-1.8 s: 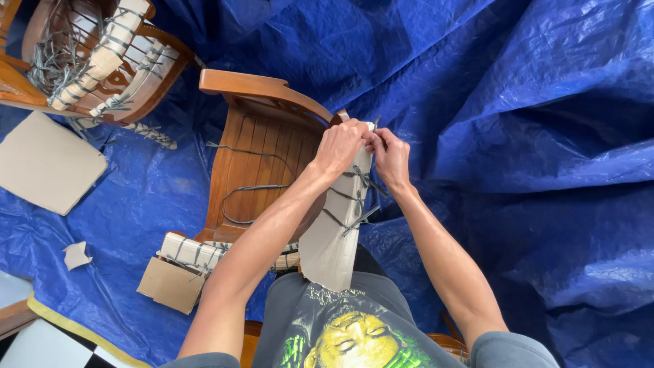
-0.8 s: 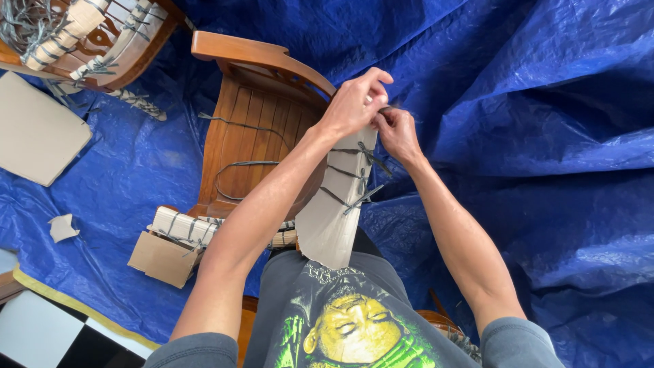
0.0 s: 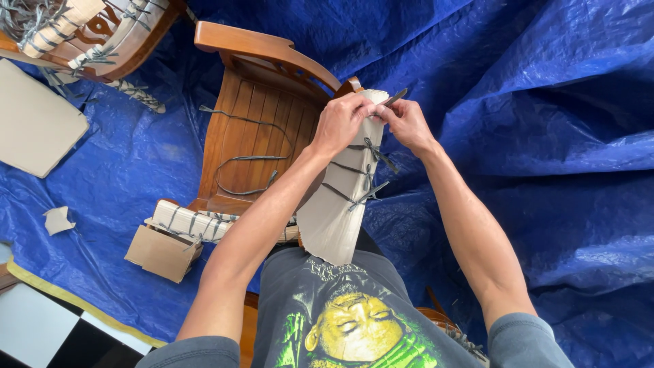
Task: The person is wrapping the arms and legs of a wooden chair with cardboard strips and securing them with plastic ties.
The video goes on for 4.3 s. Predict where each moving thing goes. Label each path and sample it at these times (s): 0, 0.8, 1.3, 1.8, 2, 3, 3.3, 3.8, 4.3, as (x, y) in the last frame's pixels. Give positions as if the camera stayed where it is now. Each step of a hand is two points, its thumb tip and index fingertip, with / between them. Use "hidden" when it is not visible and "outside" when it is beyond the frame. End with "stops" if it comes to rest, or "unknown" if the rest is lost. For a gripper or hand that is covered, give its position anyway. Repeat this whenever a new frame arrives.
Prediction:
gray plastic tie: (378, 107) (375, 116) (374, 116) (371, 127) (374, 129) (373, 121) stops
left hand: (372, 107)/(370, 106) (376, 111)/(357, 126) (369, 110)/(370, 114) (352, 120)/(356, 124) (351, 123)/(354, 126) (347, 125)/(350, 127) (347, 123)/(349, 125) stops
right hand: (376, 107)/(372, 112) (378, 118)/(377, 114) (371, 118)/(376, 113) (392, 125)/(393, 132) (392, 129)/(388, 132) (394, 117)/(387, 119) (394, 118)/(387, 121) (391, 118)/(383, 120) (396, 115)/(386, 115)

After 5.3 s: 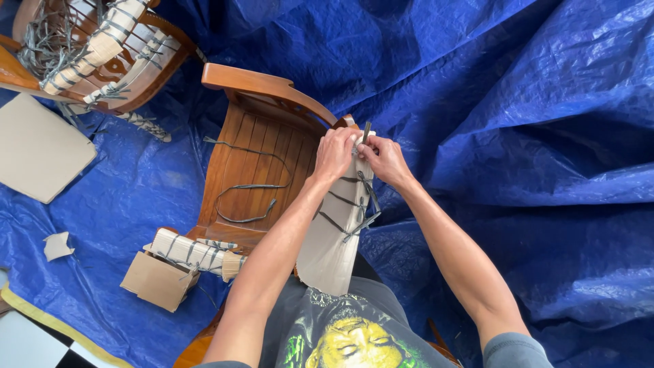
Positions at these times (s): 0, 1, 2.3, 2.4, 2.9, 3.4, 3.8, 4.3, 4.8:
gray plastic tie: (361, 142) (360, 148) (364, 154) (365, 153) (365, 155) (386, 130) stops
gray plastic tie: (257, 187) (257, 187) (257, 187) (257, 187) (257, 187) (257, 187) (257, 187) (257, 187) (308, 147)
left hand: (354, 136)/(359, 135) (357, 150)/(352, 148) (357, 146)/(352, 142) (356, 144)/(352, 142) (352, 144)/(355, 141) (294, 199)/(289, 193) (281, 211)/(279, 206) (292, 208)/(291, 201) (293, 191)/(292, 179)
right hand: (360, 147)/(361, 150) (365, 151)/(366, 145) (368, 160)/(370, 154) (369, 160)/(372, 156) (374, 168)/(376, 159) (387, 258)/(385, 260) (384, 251)/(379, 247) (359, 275)/(359, 274) (365, 291)/(368, 288)

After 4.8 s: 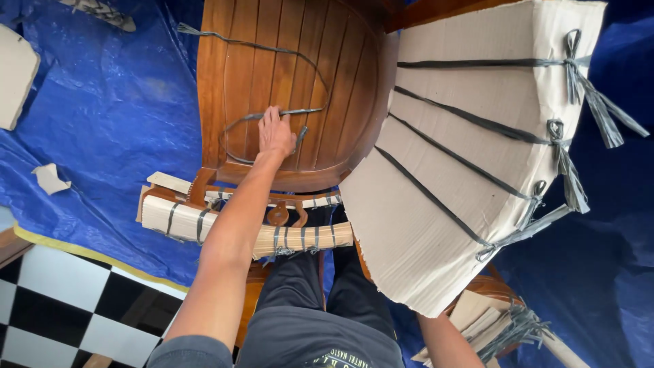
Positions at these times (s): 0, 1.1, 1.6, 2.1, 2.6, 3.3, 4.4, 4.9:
gray plastic tie: (291, 111) (344, 72) (358, 80) (338, 98) (305, 145) hidden hidden hidden
left hand: (293, 136)/(289, 117) (348, 131)/(354, 142) (360, 137)/(356, 153) (351, 139)/(346, 140) (305, 141)/(305, 146) (291, 185)/(294, 179) (416, 316)/(421, 313) (438, 337)/(440, 334)
right hand: (405, 255)/(409, 246) (435, 291)/(434, 281) (443, 289)/(439, 278) (455, 284)/(448, 274) (413, 198)/(407, 192) (437, 229)/(431, 213) (411, 265)/(404, 262) (400, 263)/(403, 266)

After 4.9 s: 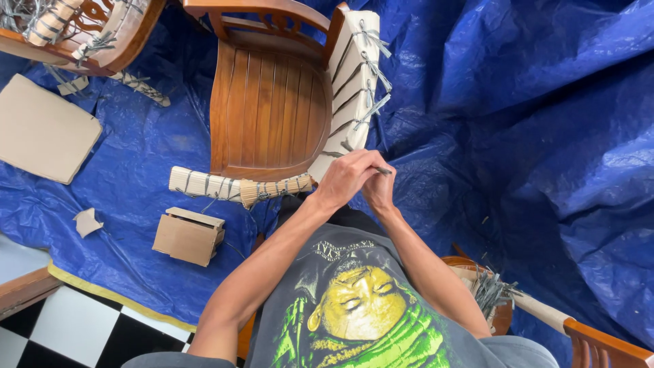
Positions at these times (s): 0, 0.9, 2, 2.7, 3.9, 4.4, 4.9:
gray plastic tie: (368, 164) (356, 158) (351, 153) (355, 157) (354, 147) (351, 150) (352, 157)
left hand: (376, 169)/(376, 165) (348, 154)/(345, 155) (337, 140)/(335, 147) (323, 132)/(327, 136) (350, 149)/(346, 150) (340, 139)/(345, 130) (344, 163)/(346, 152)
right hand: (361, 164)/(363, 164) (352, 163)/(353, 161) (364, 157)/(367, 160) (364, 163)/(358, 162) (355, 150)/(354, 150) (347, 156)/(347, 160) (347, 163)/(346, 160)

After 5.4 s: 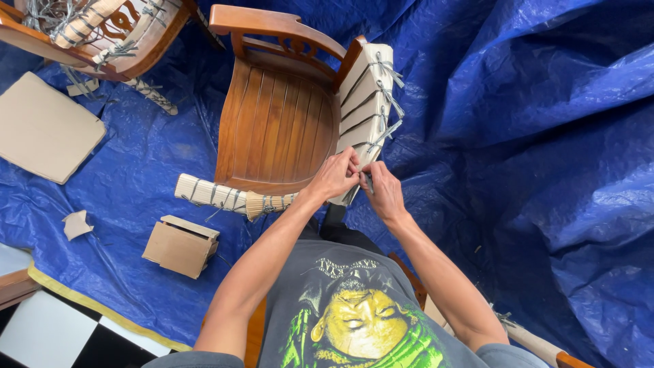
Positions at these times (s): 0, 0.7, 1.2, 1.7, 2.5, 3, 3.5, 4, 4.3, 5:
right hand: (359, 174)/(367, 170) (363, 174)/(368, 171) (361, 175)/(365, 171) (363, 175)/(366, 170) (374, 186)/(376, 185) (372, 188)/(373, 185) (372, 188)/(373, 188) stops

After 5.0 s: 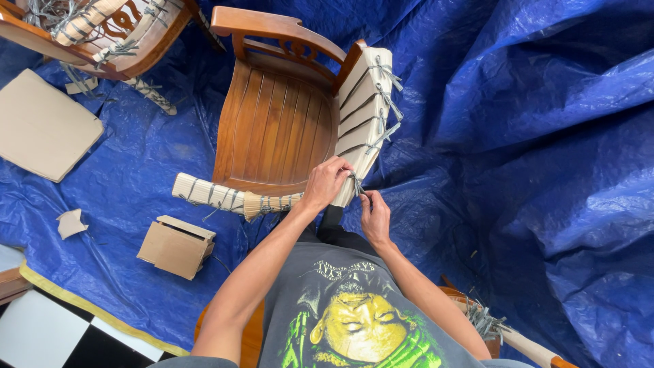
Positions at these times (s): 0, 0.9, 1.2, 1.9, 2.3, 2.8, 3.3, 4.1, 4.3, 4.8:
wooden armchair with cardboard padding: (288, 125) (288, 125) (288, 125) (288, 125) (288, 125) (288, 125) (290, 110) (302, 116) (305, 119) (298, 106)
gray plastic tie: (378, 66) (378, 66) (378, 66) (378, 66) (378, 66) (378, 66) (371, 53) (378, 69) (380, 72) (382, 66)
gray plastic tie: (355, 181) (354, 177) (348, 172) (348, 172) (348, 172) (348, 172) (351, 136) (340, 133) (343, 136) (323, 117)
left hand: (347, 172)/(349, 168) (328, 177)/(328, 166) (277, 206)/(276, 201) (275, 242)/(276, 241) (268, 233)/(266, 231) (258, 201)/(263, 211) (243, 197)/(243, 202) (226, 199)/(235, 205) (226, 197)/(236, 203) (188, 151)/(196, 157)
right hand: (362, 195)/(363, 196) (367, 212)/(368, 214) (388, 245)/(388, 249) (367, 226)/(366, 229) (385, 230)/(383, 231) (415, 64)/(419, 56) (349, 50)/(357, 38) (354, 63)/(352, 73) (352, 71)/(354, 79) (363, 81)/(366, 88)

